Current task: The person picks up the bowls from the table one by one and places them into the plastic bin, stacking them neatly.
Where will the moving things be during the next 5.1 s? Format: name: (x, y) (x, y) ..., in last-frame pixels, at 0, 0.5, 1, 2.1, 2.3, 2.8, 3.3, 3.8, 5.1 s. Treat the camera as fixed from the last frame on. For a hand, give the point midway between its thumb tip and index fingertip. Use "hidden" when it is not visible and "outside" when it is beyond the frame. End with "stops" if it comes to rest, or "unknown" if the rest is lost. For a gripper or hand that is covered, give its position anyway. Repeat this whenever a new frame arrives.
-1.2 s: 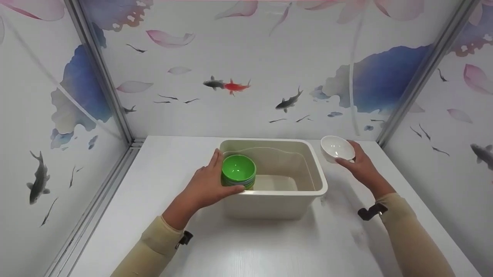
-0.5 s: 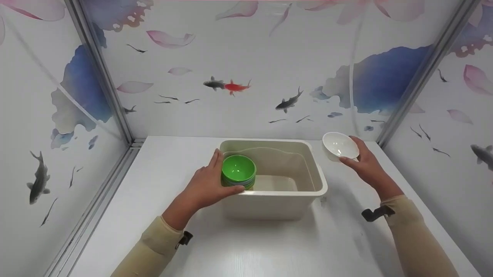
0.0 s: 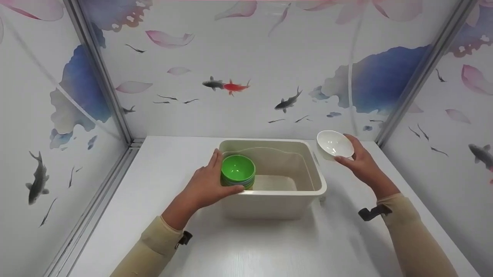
small white bowl: (334, 145) (321, 145) (301, 147) (278, 146) (274, 146) (267, 144) (256, 143) (248, 147) (239, 163)
right hand: (340, 147) (326, 147) (307, 149) (286, 149) (281, 148) (274, 146) (264, 145) (255, 149) (245, 164)

